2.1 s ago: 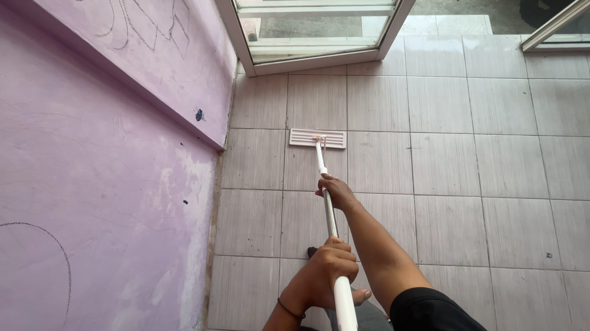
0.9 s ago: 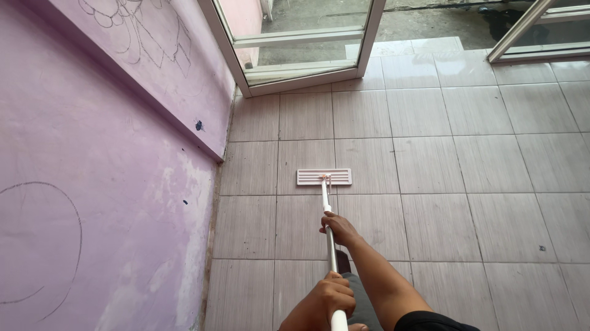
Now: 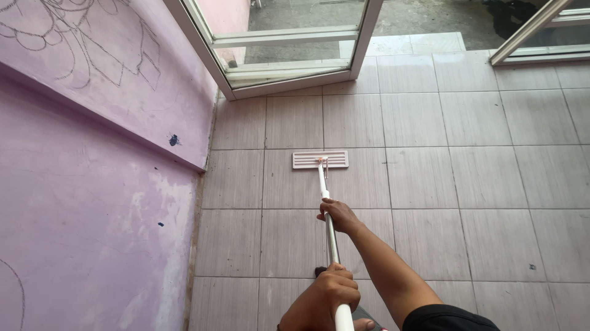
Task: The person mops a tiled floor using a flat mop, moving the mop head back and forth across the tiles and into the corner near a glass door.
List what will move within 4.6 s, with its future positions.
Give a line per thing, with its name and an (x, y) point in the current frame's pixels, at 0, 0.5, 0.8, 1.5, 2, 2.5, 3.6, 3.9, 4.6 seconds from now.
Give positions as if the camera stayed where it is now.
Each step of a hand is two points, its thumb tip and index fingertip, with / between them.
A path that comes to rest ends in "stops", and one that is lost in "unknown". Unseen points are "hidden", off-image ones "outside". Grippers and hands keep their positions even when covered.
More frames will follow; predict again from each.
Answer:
flat mop with white and metal handle: (325, 194) (346, 262) (353, 270) (376, 180) (394, 222) (411, 269) (434, 198) (452, 246) (473, 211)
left hand: (372, 324)/(344, 317) outside outside (446, 296)/(419, 290) outside outside (542, 327)/(511, 330) outside outside
right hand: (318, 216)/(325, 214) (335, 273)/(344, 271) (340, 278)/(348, 278) (360, 203)/(365, 203) (376, 241)/(381, 240) (390, 277)/(395, 276) (402, 224)/(406, 220) (417, 263)/(422, 259) (436, 232)/(439, 229)

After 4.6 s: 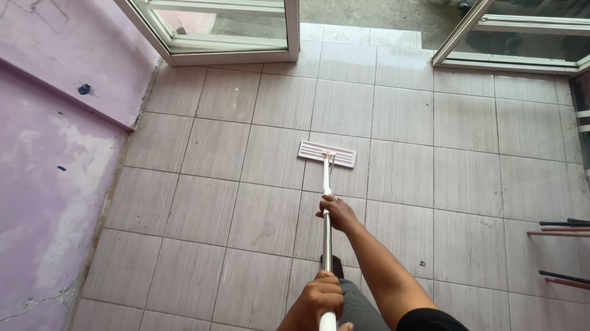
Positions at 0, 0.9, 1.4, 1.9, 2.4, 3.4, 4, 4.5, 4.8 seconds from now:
flat mop with white and metal handle: (327, 191) (343, 229) (346, 254) (381, 187) (398, 211) (435, 207) (431, 218) (411, 274) (443, 256)
left hand: (350, 320)/(328, 317) outside outside (438, 309)/(414, 309) outside outside outside unknown
right hand: (316, 213)/(322, 212) (325, 243)/(332, 241) (328, 268)/(334, 266) (362, 208)/(367, 208) (376, 229)/(382, 228) (399, 223)/(406, 223) (405, 253)/(410, 244) (402, 311)/(413, 310) (418, 280)/(427, 283)

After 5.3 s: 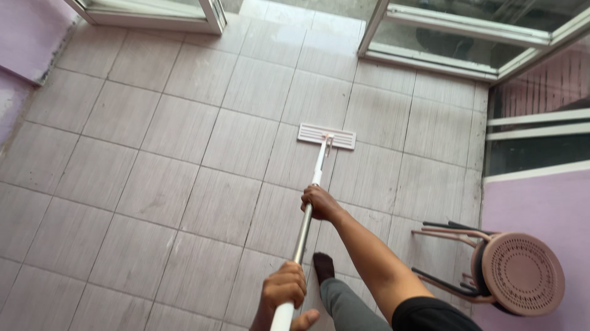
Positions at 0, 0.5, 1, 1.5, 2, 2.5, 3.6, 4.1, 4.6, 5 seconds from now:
flat mop with white and metal handle: (316, 180) (319, 241) (338, 235) (368, 184) (368, 237) (374, 277) (409, 190) (401, 272) (412, 254) (429, 184)
left hand: (319, 309)/(292, 309) outside outside (397, 316)/(372, 310) outside outside (455, 330)/(424, 329) outside outside (465, 319)/(442, 316)
right hand: (305, 206)/(311, 209) (298, 260)/(307, 264) (323, 253)/(329, 257) (350, 209)/(354, 209) (350, 258)/(353, 259) (365, 297)/(362, 299) (388, 217)/(390, 217) (389, 300)/(392, 299) (396, 276)/(400, 281) (407, 208)/(409, 212)

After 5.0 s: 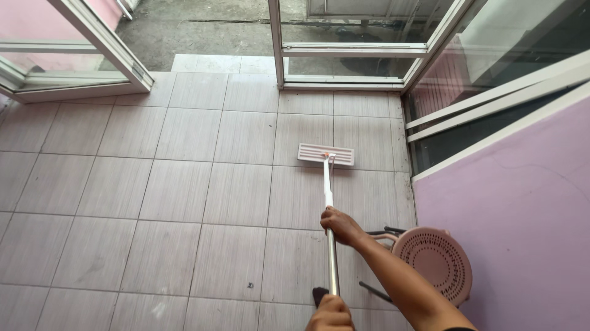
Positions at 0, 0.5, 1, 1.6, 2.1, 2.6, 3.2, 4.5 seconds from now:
flat mop with white and metal handle: (329, 201) (325, 156) (324, 214) (324, 305) (326, 268) (324, 276) outside outside
left hand: (358, 330)/outside (361, 247)/(337, 254) outside outside outside outside outside outside
right hand: (327, 227)/(328, 230) (331, 187)/(325, 187) (328, 240)/(324, 241) (328, 320)/(321, 319) (331, 285)/(324, 286) (329, 294)/(323, 295) outside outside

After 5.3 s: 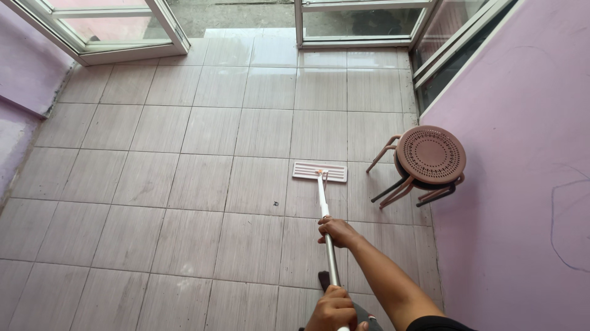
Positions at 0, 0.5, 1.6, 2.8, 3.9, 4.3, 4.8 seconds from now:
flat mop with white and metal handle: (325, 211) (320, 197) (324, 228) (346, 169) (328, 241) (323, 230) (325, 206)
left hand: (367, 318)/(346, 326) (347, 295)/(332, 301) outside (379, 254)/(365, 261) outside (345, 324)/outside (350, 299)/(335, 306)
right hand: (319, 243)/(327, 240) (313, 229)/(320, 226) (319, 256)/(322, 256) (337, 201)/(337, 191) (321, 262)/(321, 257) (313, 253)/(323, 255) (318, 236)/(326, 233)

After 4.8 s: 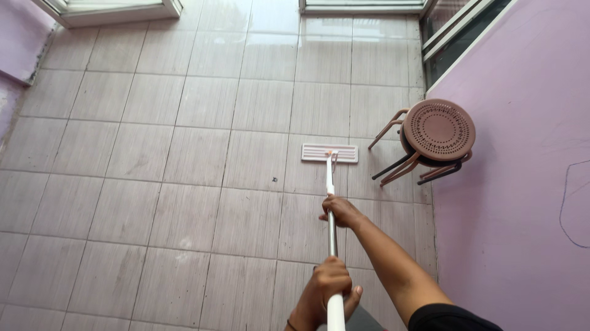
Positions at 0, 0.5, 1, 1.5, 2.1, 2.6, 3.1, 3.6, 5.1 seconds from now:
flat mop with white and metal handle: (331, 190) (325, 251) (314, 237) (316, 194) (285, 239) (269, 230) (269, 164) (252, 202) (233, 155)
left hand: (358, 291)/(342, 298) outside outside (322, 290)/(307, 300) outside outside (266, 250)/(253, 258) (248, 305)/(232, 313) (206, 249)/(188, 260)
right hand: (321, 220)/(329, 217) (312, 274)/(322, 271) (303, 253)/(312, 252) (310, 217)/(318, 216) (278, 263)/(285, 259) (264, 248)/(272, 247) (270, 192)/(277, 191) (250, 228)/(258, 226) (239, 189)/(248, 187)

